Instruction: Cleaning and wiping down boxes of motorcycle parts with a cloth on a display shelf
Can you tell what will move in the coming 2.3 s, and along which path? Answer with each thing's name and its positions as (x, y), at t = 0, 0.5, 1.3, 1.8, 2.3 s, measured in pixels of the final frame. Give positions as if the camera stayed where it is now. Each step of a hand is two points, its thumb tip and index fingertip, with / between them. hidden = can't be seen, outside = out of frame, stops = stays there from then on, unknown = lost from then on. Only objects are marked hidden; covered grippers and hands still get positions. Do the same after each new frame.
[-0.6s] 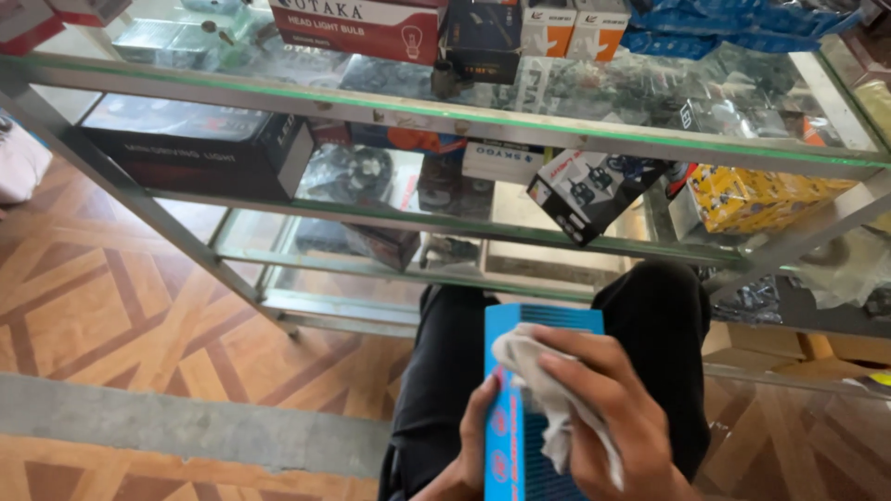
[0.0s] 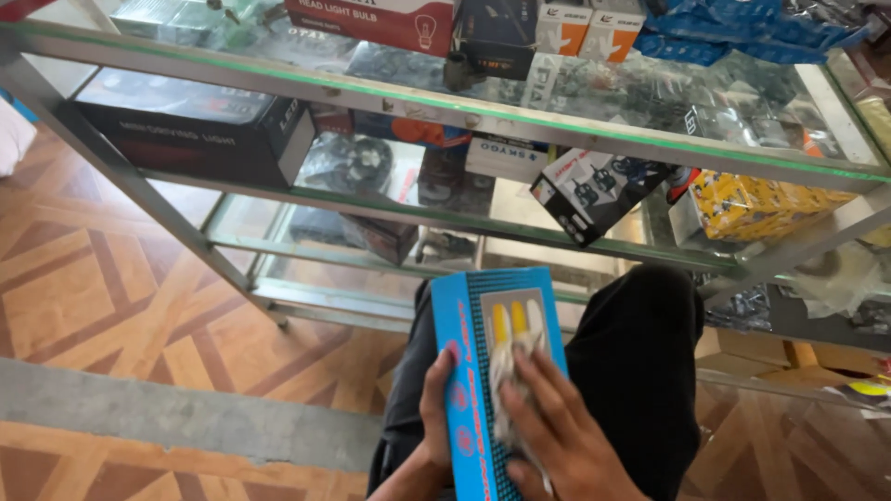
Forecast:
blue LED light box: (501, 383) (500, 385) (488, 385) (472, 355) (535, 376)
white cleaning cloth: (512, 390) (496, 434) (504, 437) (511, 431) (594, 340)
left hand: (445, 358)/(490, 337) (453, 367)/(491, 360) (492, 359)/(527, 354) (432, 320)/(470, 312) (540, 417)/(488, 321)
right hand: (507, 464)/(507, 387) (501, 468)/(497, 453) (499, 470)/(488, 468) (526, 476)/(504, 456) (597, 365)/(582, 313)

